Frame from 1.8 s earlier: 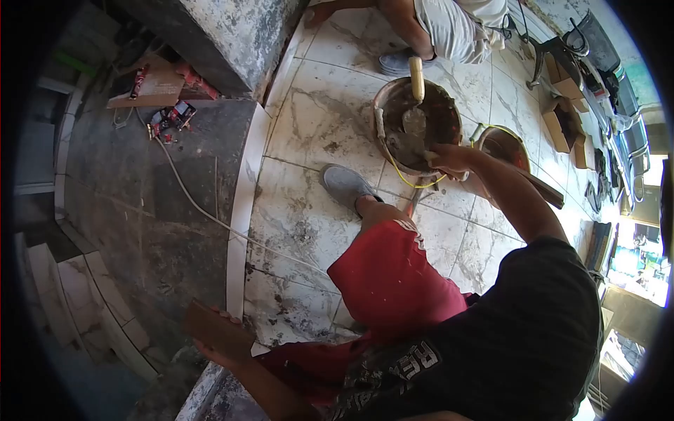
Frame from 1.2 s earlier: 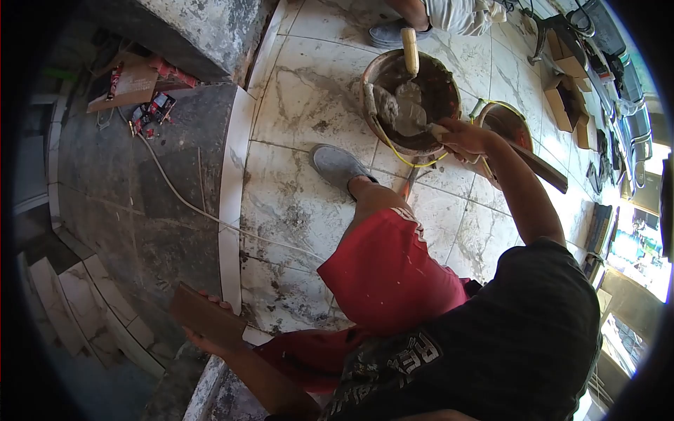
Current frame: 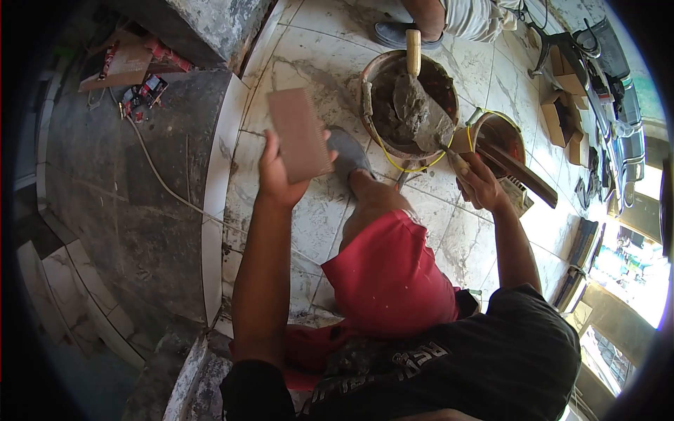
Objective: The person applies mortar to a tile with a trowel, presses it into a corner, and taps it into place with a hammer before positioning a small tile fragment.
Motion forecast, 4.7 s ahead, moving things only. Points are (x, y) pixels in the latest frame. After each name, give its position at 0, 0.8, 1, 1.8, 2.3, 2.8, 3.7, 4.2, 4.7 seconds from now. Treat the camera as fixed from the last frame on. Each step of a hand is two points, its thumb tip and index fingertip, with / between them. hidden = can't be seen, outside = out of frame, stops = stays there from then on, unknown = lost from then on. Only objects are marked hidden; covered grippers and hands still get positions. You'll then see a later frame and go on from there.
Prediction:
brown-backed rectangular tile: (299, 135) (405, 121) (409, 121) (396, 132) (220, 232) (157, 323) (191, 346) stops
wooden-handled trowel: (434, 128) (436, 139) (438, 139) (468, 147) (359, 126) (140, 309) (186, 342) (197, 344) (200, 340)
left hand: (265, 129)/(304, 115) (384, 108)/(412, 107) (387, 108)/(415, 108) (367, 123)/(400, 118) (200, 254)/(216, 223) (163, 338)/(145, 316) (195, 351)/(177, 339) (202, 354)/(185, 348) (202, 350)/(185, 344)
right hand: (463, 168)/(455, 159) (437, 188)/(450, 166) (443, 187)/(454, 168) (462, 195)/(474, 177) (410, 194)/(405, 159) (157, 318)/(156, 299) (199, 343)/(194, 329) (210, 342)/(202, 331) (212, 341)/(203, 326)

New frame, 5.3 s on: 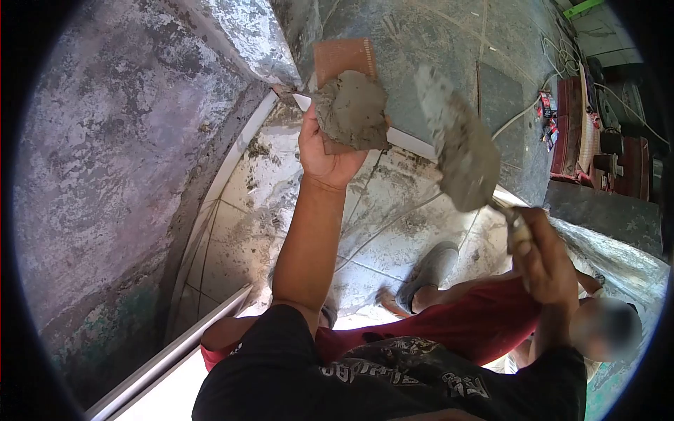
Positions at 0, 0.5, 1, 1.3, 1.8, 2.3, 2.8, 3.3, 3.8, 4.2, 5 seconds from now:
brown-backed rectangular tile: (349, 98) (396, 123) (386, 121) (380, 105) (390, 124) (383, 115) (375, 110) (366, 100) (372, 107) (363, 119) (379, 142)
wooden-handled trowel: (468, 163) (432, 134) (493, 74) (431, 143) (439, 106) (463, 68) (441, 112) (442, 74) (440, 28) (418, 80) (435, 68)
left hand: (313, 103)/(344, 78) (349, 119)/(388, 104) (342, 121)/(384, 101) (348, 119)/(387, 100) (355, 123)/(397, 104) (352, 116)/(391, 95) (360, 104)/(366, 81) (346, 108)/(344, 85) (345, 116)/(355, 79) (313, 118)/(362, 85) (320, 130)/(374, 99)
right hand: (522, 243)/(514, 217) (503, 191)/(492, 159) (530, 142)/(524, 122) (519, 208)/(507, 166) (536, 168)/(521, 128) (551, 148)/(540, 106) (568, 202)/(540, 135) (574, 181)/(545, 105) (566, 128)/(546, 68) (529, 166)/(518, 119) (540, 149)/(522, 106)

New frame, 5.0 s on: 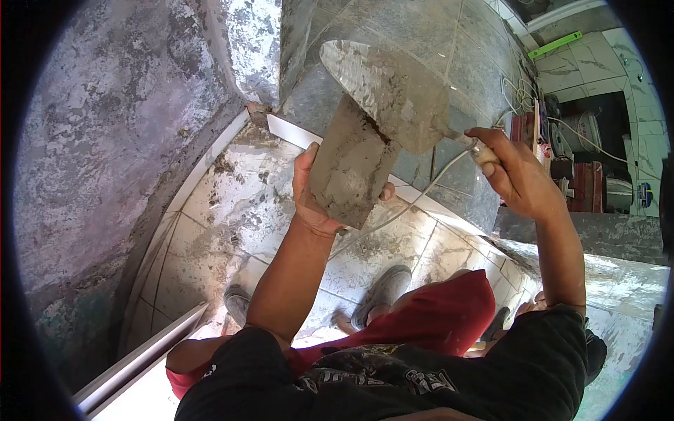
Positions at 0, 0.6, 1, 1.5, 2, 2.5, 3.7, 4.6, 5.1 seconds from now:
brown-backed rectangular tile: (354, 158) (332, 136) (351, 161) (346, 158) (356, 157) (352, 162) (357, 177) (330, 108) (315, 102)
wooden-handled trowel: (405, 101) (458, 110) (430, 103) (426, 120) (421, 56) (389, 101) (423, 106) (375, 129) (410, 167)
left hand: (304, 144)/(355, 121) (278, 134)/(334, 107) (301, 140)/(351, 133) (306, 135)/(349, 131) (306, 141)/(355, 137) (307, 138)/(352, 135) (301, 152)/(360, 148) (296, 112)/(324, 81) (286, 107)/(299, 74)
right hand: (489, 166)/(474, 133) (512, 178)/(503, 155) (534, 161)/(515, 128) (519, 163)/(509, 148) (513, 116)/(502, 97) (477, 150)/(468, 129) (494, 134)/(471, 133) (442, 198)/(424, 187) (465, 249)/(450, 230)

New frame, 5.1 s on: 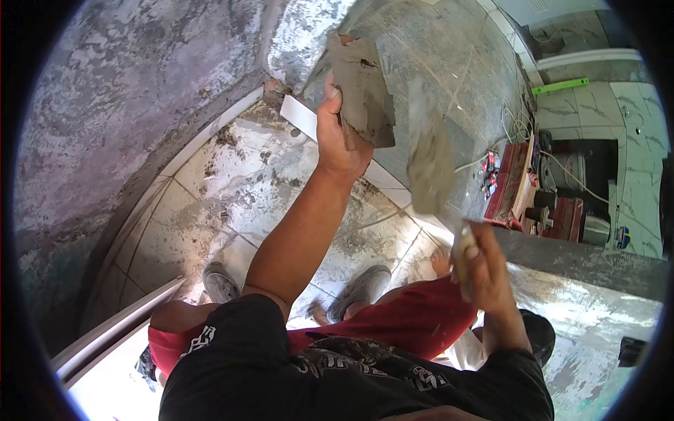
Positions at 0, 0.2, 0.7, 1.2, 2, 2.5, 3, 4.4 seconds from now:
brown-backed rectangular tile: (361, 92) (384, 102) (365, 89) (369, 96) (386, 108) (365, 103) (349, 88) (393, 114)
wooden-handled trowel: (432, 168) (438, 128) (395, 170) (441, 153) (483, 135) (419, 148) (389, 203) (421, 160)
left hand: (336, 89)/(349, 63) (359, 102)/(371, 71) (343, 95)/(355, 65) (329, 90)/(366, 65) (366, 99)/(363, 66) (363, 107)/(333, 63) (338, 83)/(310, 43) (345, 94)/(387, 77)
right hand: (471, 246)/(457, 229) (484, 198)/(469, 185) (449, 241)/(437, 226) (489, 227)/(478, 207) (509, 206)/(469, 197) (443, 226)/(420, 213) (415, 287)/(410, 267) (455, 243)/(454, 218)

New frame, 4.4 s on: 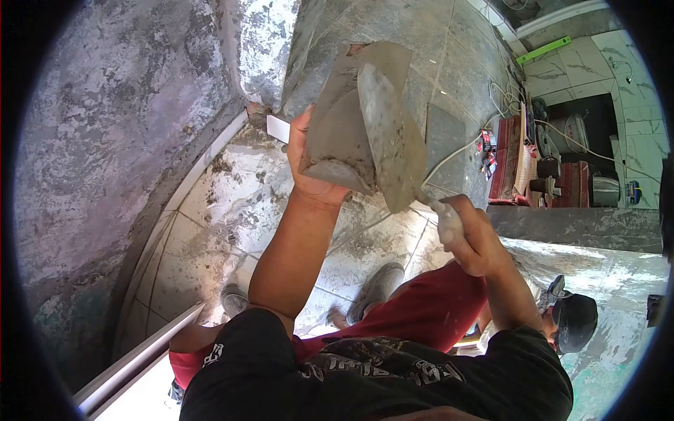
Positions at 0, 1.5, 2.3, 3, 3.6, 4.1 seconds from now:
brown-backed rectangular tile: (353, 118) (453, 190) (452, 211) (460, 221) (494, 206) (534, 182)
wooden-handled trowel: (396, 156) (509, 327) (440, 356) (447, 362) (549, 285) (548, 266)
left hand: (304, 110)/(339, 84) (464, 179)/(463, 160) (464, 207)/(462, 187) (471, 205)/(473, 205) (501, 196)/(497, 166) (535, 134)/(546, 140)
right hand: (443, 233)/(441, 208) (499, 377)/(502, 367) (433, 375)/(434, 370) (441, 397)/(443, 389) (517, 366)/(531, 339) (515, 347)/(550, 338)

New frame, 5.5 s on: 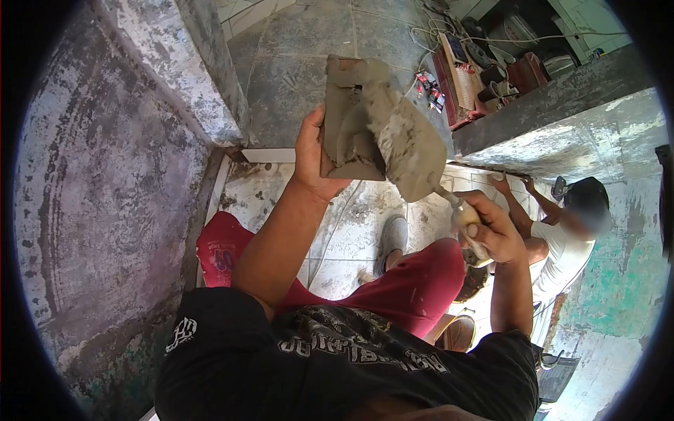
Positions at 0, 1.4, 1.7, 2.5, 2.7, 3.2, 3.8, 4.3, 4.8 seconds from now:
brown-backed rectangular tile: (355, 118) (348, 107) (339, 106) (330, 103) (323, 104) (318, 100) (314, 90) (337, 125) (349, 152)
wooden-handled trowel: (413, 156) (401, 159) (434, 162) (384, 164) (377, 168) (360, 200) (366, 177) (400, 165) (397, 147)
left hand: (323, 103)/(364, 89) (310, 98)/(360, 80) (298, 94)/(347, 73) (300, 109)/(341, 84) (296, 110)/(336, 81) (284, 101)/(321, 71) (282, 93)/(325, 59) (294, 120)/(344, 98) (303, 136)/(356, 125)
right hand: (470, 232)/(455, 200) (428, 188)/(436, 163) (452, 190)/(459, 173) (443, 232)/(419, 227) (438, 233)/(415, 234) (436, 266)/(413, 260) (441, 252)/(419, 247) (478, 242)/(462, 215) (479, 206)/(465, 181)

